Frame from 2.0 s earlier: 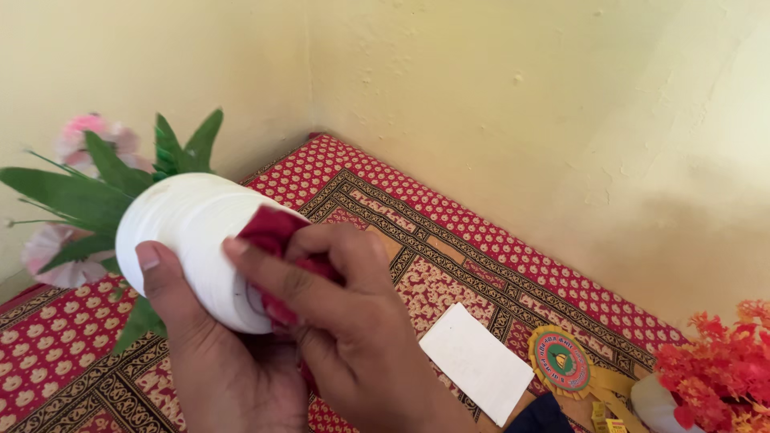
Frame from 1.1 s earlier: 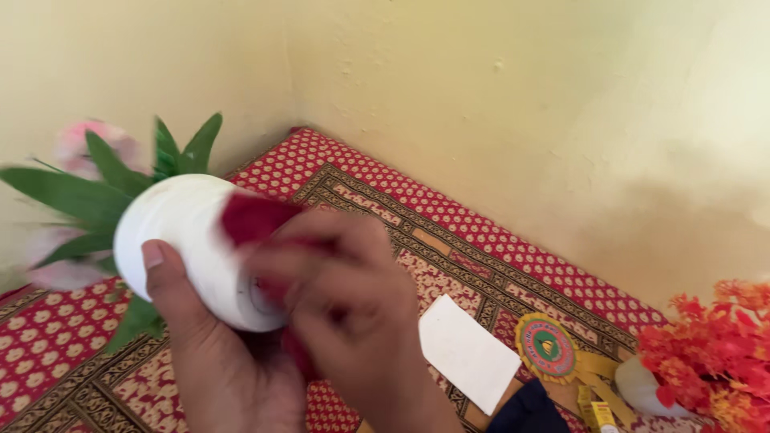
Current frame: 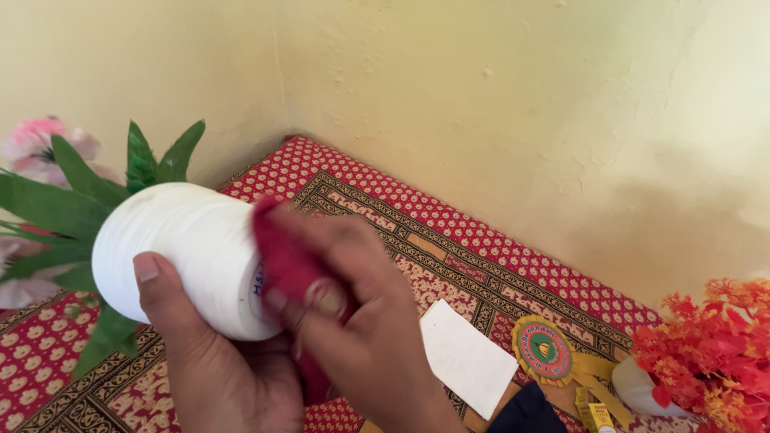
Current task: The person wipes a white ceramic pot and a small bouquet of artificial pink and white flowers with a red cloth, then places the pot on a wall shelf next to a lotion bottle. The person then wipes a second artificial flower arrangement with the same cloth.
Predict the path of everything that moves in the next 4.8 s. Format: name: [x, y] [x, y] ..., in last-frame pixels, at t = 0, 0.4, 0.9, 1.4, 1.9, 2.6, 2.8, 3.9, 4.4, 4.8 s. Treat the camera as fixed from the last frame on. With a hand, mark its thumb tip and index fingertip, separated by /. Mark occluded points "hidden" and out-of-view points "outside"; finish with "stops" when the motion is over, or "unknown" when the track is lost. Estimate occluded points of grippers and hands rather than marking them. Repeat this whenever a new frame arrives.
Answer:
white pot with pink and white artificial flowers: [150, 238] [147, 241] [157, 240] [155, 244] [163, 242] [192, 243] [221, 224] [238, 219] [197, 235] [236, 275]
red cloth with circle pattern: [295, 274] [337, 325] [340, 328] [326, 351] [280, 302] [252, 247] [315, 329] [348, 317] [312, 354] [341, 324]
left hand: [132, 281]/[191, 235] [120, 279]/[179, 234] [134, 275]/[187, 230] [132, 276]/[189, 236] [146, 276]/[216, 233] [263, 270]/[219, 244] [275, 274]/[236, 249] [238, 279]/[233, 250] [273, 278]/[205, 250] [301, 320]/[221, 308]
right hand: [282, 308]/[281, 227] [326, 300]/[303, 277] [322, 296]/[302, 268] [314, 355]/[274, 340] [289, 328]/[255, 281] [225, 313]/[231, 260] [286, 268]/[282, 229] [333, 254]/[332, 215] [308, 281]/[304, 279] [348, 255]/[344, 230]

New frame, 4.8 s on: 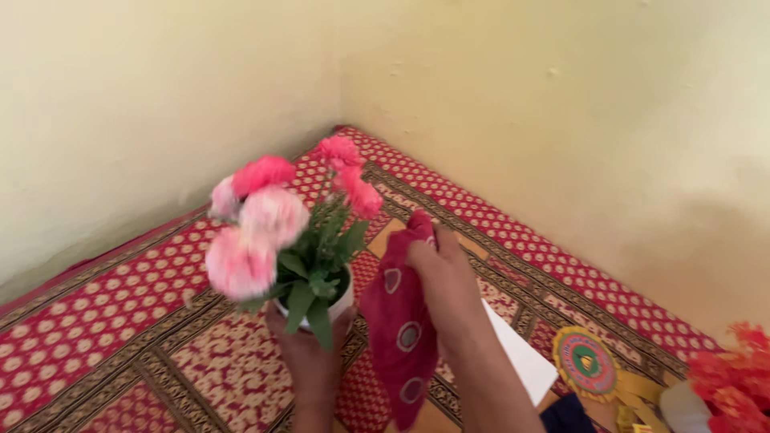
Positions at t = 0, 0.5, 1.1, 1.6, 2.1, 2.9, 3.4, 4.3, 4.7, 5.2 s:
white pot with pink and white artificial flowers: [301, 259] [292, 266] [284, 279] [284, 279] [284, 279] [293, 289] [298, 270] [267, 277] [277, 278] [277, 278]
red cloth with circle pattern: [399, 315] [389, 291] [338, 364] [346, 365] [374, 367] [391, 325] [398, 329] [407, 315] [396, 308] [356, 342]
left hand: [353, 309]/[279, 289] [335, 314]/[278, 280] [221, 325]/[292, 316] [227, 339]/[286, 299] [234, 353]/[287, 316] [346, 322]/[277, 301] [314, 326]/[257, 282] [291, 320]/[274, 285] [301, 331]/[317, 338] [308, 308]/[322, 291]
right hand: [412, 248]/[405, 224] [397, 238]/[410, 203] [329, 327]/[311, 315] [329, 323]/[317, 313] [348, 310]/[336, 296] [395, 257]/[392, 234] [402, 259]/[397, 244] [424, 238]/[421, 227] [411, 235]/[412, 214] [355, 319]/[342, 313]

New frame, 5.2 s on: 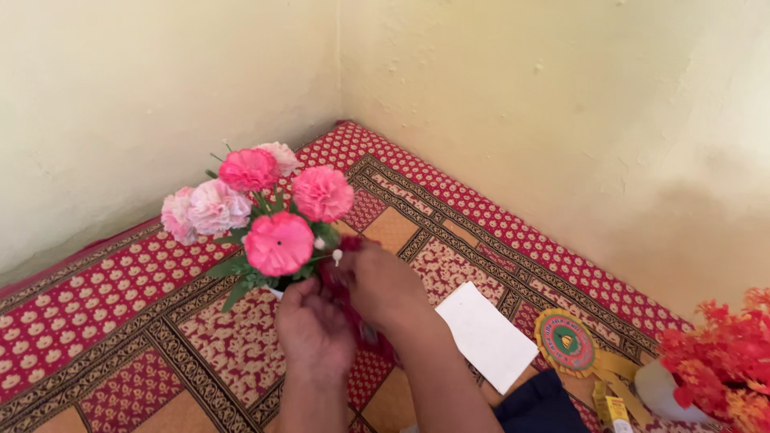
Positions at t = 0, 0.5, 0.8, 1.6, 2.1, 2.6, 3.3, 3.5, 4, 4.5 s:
white pot with pink and white artificial flowers: [274, 231] [274, 231] [274, 231] [274, 231] [274, 231] [279, 215] stops
red cloth with circle pattern: [353, 307] [363, 286] [382, 350] [404, 347] [400, 281] [394, 298] [386, 310] [394, 305] [347, 304] [355, 255]
left hand: [309, 276]/[323, 262] [281, 285]/[304, 269] [282, 281]/[306, 264] [311, 303]/[307, 268] [301, 290]/[279, 304] [268, 268]/[267, 255] [248, 247]/[259, 247] [246, 270]/[253, 266] [284, 275]/[319, 257] [278, 270]/[314, 255]
right hand: [352, 286]/[340, 281] [359, 245]/[350, 227] [359, 309]/[351, 306] [383, 302]/[371, 293] [409, 224]/[404, 206] [392, 244]/[386, 236] [380, 256]/[373, 246] [386, 242]/[380, 237] [338, 274]/[318, 249] [371, 231]/[352, 204]

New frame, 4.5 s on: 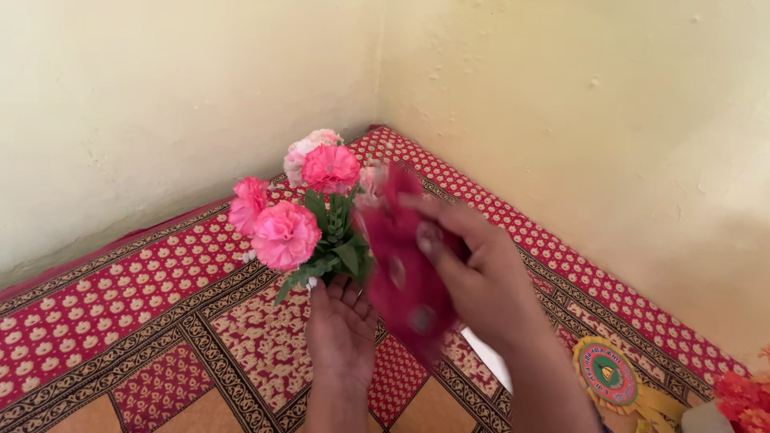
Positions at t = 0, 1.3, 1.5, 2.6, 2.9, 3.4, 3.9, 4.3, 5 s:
white pot with pink and white artificial flowers: [320, 225] [320, 225] [320, 225] [320, 225] [320, 225] [320, 225] [320, 225] [320, 236] [335, 213]
red cloth with circle pattern: [405, 271] [382, 359] [346, 344] [423, 339] [316, 296] [394, 301] [444, 355] [394, 320] [412, 296]
left hand: [315, 277]/[349, 264] [313, 288]/[296, 269] [315, 291]/[305, 268] [292, 277]/[300, 278] [312, 299]/[315, 274] [267, 309]/[312, 292] [292, 301]/[328, 286] [347, 306]/[327, 287] [363, 261]/[307, 236]
right hand: [423, 247]/[405, 218] [404, 330]/[357, 328] [347, 295]/[319, 267] [420, 284]/[397, 275] [324, 298]/[321, 263] [410, 269]/[374, 237] [449, 313]/[414, 308] [416, 294]/[391, 277] [444, 248]/[427, 231]

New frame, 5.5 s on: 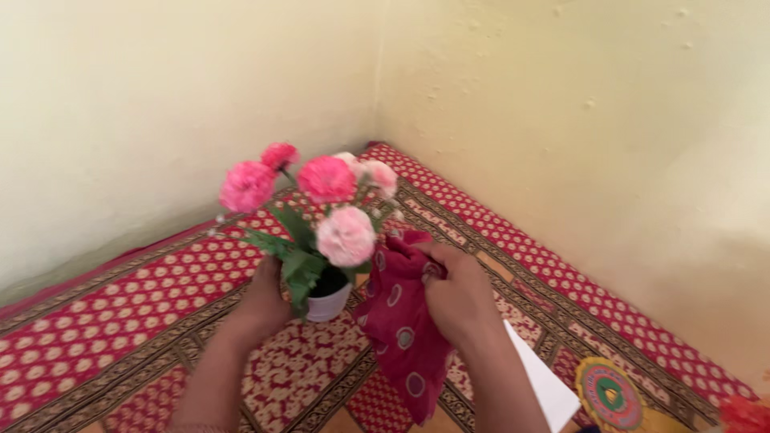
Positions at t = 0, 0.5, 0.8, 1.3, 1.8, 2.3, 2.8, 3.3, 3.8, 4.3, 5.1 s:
white pot with pink and white artificial flowers: [318, 241] [314, 241] [294, 235] [312, 266] [297, 246] stops
red cloth with circle pattern: [403, 322] [452, 310] [426, 309] [420, 354] [434, 352] [363, 370] [342, 380] [335, 388] [327, 344] [338, 379] [338, 378]
left hand: [311, 301]/[287, 248] [361, 279]/[367, 277] [344, 273]/[348, 273] [296, 316]/[317, 316] [299, 297]/[324, 305] [289, 289]/[311, 294] [252, 308]/[309, 288] [236, 310]/[293, 281] [289, 302]/[257, 276] [269, 291]/[287, 291] [253, 316]/[267, 305]
right hand: [433, 275]/[413, 249] [481, 261]/[469, 235] [450, 266]/[436, 244] [425, 298]/[395, 282] [447, 299]/[421, 285] [371, 320]/[349, 302] [346, 357]/[322, 330] [340, 362]/[323, 344] [343, 306]/[317, 255] [334, 348]/[310, 330] [331, 344]/[305, 316]

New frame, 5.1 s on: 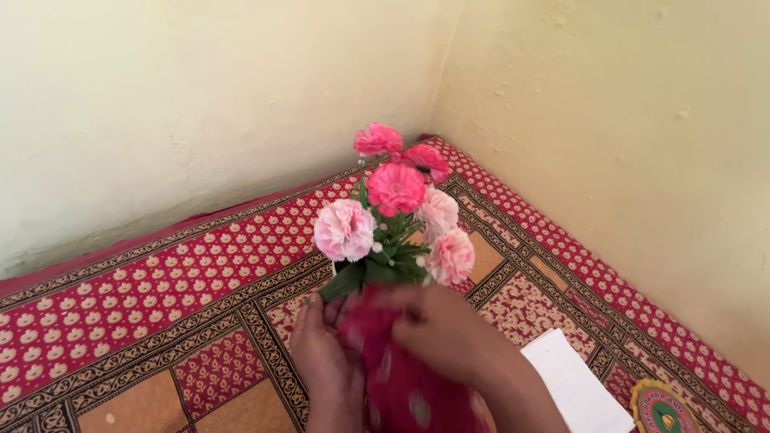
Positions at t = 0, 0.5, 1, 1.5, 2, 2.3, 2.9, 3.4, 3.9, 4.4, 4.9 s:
red cloth with circle pattern: [403, 367] [471, 387] [437, 380] [465, 345] [548, 308] [478, 263] [479, 322] [489, 380] [531, 398] [543, 347] [518, 298]
left hand: [315, 296]/[328, 288] [368, 319]/[373, 304] [369, 294]/[390, 283] [415, 301]/[438, 292] [434, 310]/[421, 273] [451, 285]/[429, 236] [434, 265]/[433, 229] [418, 290]/[423, 249] [447, 275]/[429, 231] [472, 244]/[490, 236] [463, 294]/[461, 216]
right hand: [399, 333]/[372, 302] [479, 334]/[452, 326] [429, 356]/[402, 352] [476, 313]/[465, 280] [534, 297]/[539, 232] [497, 288]/[471, 256] [500, 345]/[475, 321] [465, 344]/[459, 317] [520, 368]/[499, 343] [558, 323]/[534, 247] [521, 289]/[520, 243]

